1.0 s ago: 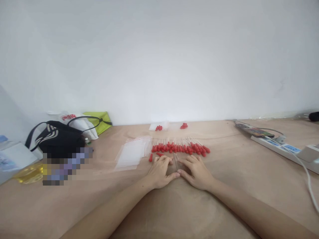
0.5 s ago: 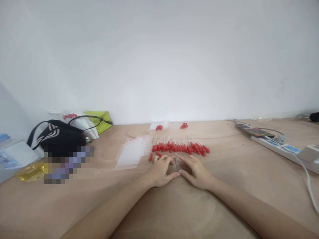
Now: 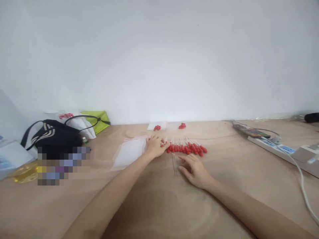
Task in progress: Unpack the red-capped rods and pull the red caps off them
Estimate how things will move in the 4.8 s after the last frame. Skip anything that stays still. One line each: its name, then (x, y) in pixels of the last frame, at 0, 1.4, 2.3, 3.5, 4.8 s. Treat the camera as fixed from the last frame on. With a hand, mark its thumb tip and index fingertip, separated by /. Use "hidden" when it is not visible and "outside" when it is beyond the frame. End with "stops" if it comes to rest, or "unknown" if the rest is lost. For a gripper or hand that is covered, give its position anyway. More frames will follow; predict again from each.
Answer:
red rubber cap: hidden (168, 168) (170, 174) (149, 156) hidden
clear glass rod: hidden (175, 168) (176, 174) (182, 159) (178, 165)
left hand: (169, 145)/(164, 144) (164, 169)/(167, 166) (170, 176)/(170, 178) (151, 158)/(149, 156) (153, 156)/(153, 155)
right hand: (181, 168)/(177, 158) (179, 169)/(174, 167) (179, 175)/(180, 177) (188, 163)/(183, 162) (185, 162)/(183, 155)

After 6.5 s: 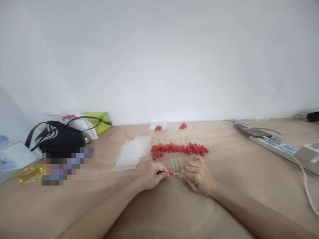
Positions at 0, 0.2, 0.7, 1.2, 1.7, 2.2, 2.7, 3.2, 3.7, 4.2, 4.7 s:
red rubber cap: (170, 173) (170, 175) (161, 162) (162, 156) (149, 155) (150, 154) hidden hidden hidden hidden hidden
clear glass rod: (177, 174) (178, 175) (180, 160) (185, 156) (182, 162) (179, 164) (179, 164) (179, 164) hidden hidden hidden
red rubber cap: hidden hidden hidden hidden hidden hidden hidden (153, 147) (171, 166) (172, 172) (163, 167)
clear glass rod: hidden hidden hidden hidden hidden hidden hidden hidden (181, 162) (177, 172) (183, 168)
left hand: (170, 174)/(170, 181) (168, 174)/(168, 181) (165, 167)/(166, 161) (164, 157)/(162, 161) (151, 155)/(151, 153) (150, 156)/(150, 152) (154, 151)/(153, 151) (156, 145)/(155, 149) (165, 167)/(166, 169) (173, 174)/(173, 173) (164, 169)/(162, 175)
right hand: (182, 175)/(184, 179) (184, 175)/(186, 179) (185, 163)/(187, 170) (188, 159)/(189, 165) (190, 162)/(187, 162) (183, 167)/(184, 162) (187, 161)/(185, 161) (189, 161)/(186, 160) (184, 168)/(180, 156) (181, 172)/(178, 173) (188, 169)/(187, 171)

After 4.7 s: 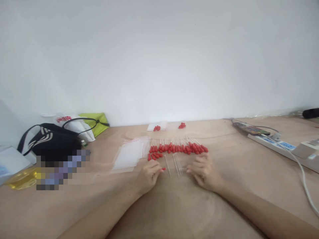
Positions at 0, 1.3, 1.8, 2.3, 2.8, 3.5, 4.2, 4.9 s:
red rubber cap: (163, 169) (165, 159) (145, 155) hidden hidden (146, 157) (146, 157) hidden
red rubber cap: hidden hidden hidden hidden (148, 151) (173, 169) (174, 172) (148, 150)
clear glass rod: hidden hidden hidden hidden (156, 148) (179, 169) (180, 172) (184, 158)
left hand: (163, 170)/(162, 176) (164, 161)/(166, 162) (146, 153)/(145, 153) (152, 150)/(149, 152) (152, 151)/(151, 151) (175, 173)/(176, 168) (174, 172)/(169, 175) (149, 152)/(152, 149)
right hand: (189, 170)/(187, 172) (186, 164)/(182, 161) (186, 164)/(182, 160) (187, 163)/(184, 160) (190, 159)/(189, 148) (182, 170)/(179, 169) (183, 172)/(185, 175) (189, 161)/(186, 162)

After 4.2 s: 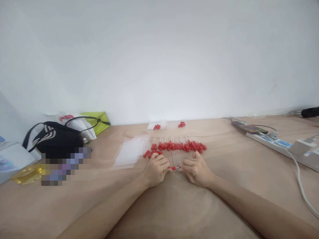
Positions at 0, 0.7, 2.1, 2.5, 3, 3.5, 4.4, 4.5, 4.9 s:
red rubber cap: (172, 169) (147, 148) hidden hidden hidden hidden hidden hidden hidden
clear glass rod: (178, 169) (182, 155) (179, 161) hidden hidden hidden hidden hidden hidden
red rubber cap: hidden hidden (147, 143) (168, 156) (168, 156) (167, 157) (170, 163) stops
clear glass rod: hidden hidden (150, 137) (178, 151) (178, 153) (178, 156) (177, 163) stops
left hand: (172, 168)/(168, 171) (149, 150)/(152, 147) (148, 141)/(147, 144) (166, 158)/(166, 160) (165, 158)/(166, 159) (164, 158)/(165, 160) (166, 161)/(169, 165) stops
right hand: (181, 168)/(184, 172) (187, 158)/(184, 159) (186, 157)/(180, 154) (186, 158)/(183, 149) (184, 160)/(184, 146) (183, 161)/(181, 147) (181, 164)/(183, 169) stops

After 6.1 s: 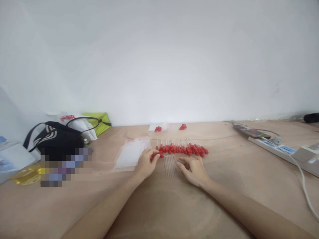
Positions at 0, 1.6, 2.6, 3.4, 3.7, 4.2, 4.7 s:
red rubber cap: hidden hidden (149, 156) (173, 163) (173, 165) (174, 170) (151, 154)
clear glass rod: hidden hidden hidden (181, 163) (180, 166) (179, 171) (183, 158)
right hand: (179, 163)/(178, 162) (183, 163)/(177, 160) (184, 163)/(178, 159) (182, 166)/(178, 160) (182, 166)/(179, 168) (182, 171)/(183, 174) (189, 162)/(183, 162)

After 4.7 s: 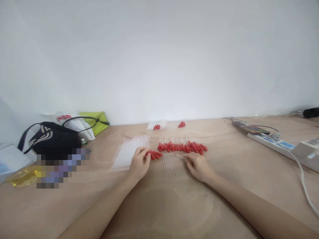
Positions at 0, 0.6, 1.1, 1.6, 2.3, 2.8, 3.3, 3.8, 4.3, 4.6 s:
clear glass rod: (181, 156) (174, 162) (175, 164) (175, 164) hidden hidden hidden hidden hidden hidden
red rubber cap: hidden hidden hidden (153, 141) (169, 166) (171, 171) (146, 153) hidden hidden hidden
clear glass rod: hidden hidden hidden (157, 133) (176, 166) (177, 171) (182, 156) (176, 163) stops
left hand: (150, 153)/(153, 150) (155, 151)/(153, 152) (162, 143)/(158, 148) (155, 143)/(154, 146) (170, 167)/(169, 167) (167, 169)/(168, 173) (146, 156)/(150, 150) (158, 152)/(157, 153) (158, 147)/(156, 151) (166, 145)/(160, 148)
right hand: (187, 160)/(182, 160) (177, 165)/(176, 163) (176, 168)/(176, 162) (181, 162)/(180, 154) (178, 169)/(175, 167) (183, 171)/(181, 173) (189, 161)/(183, 158) (177, 166)/(177, 163) (175, 170)/(176, 162) (177, 167)/(177, 158)

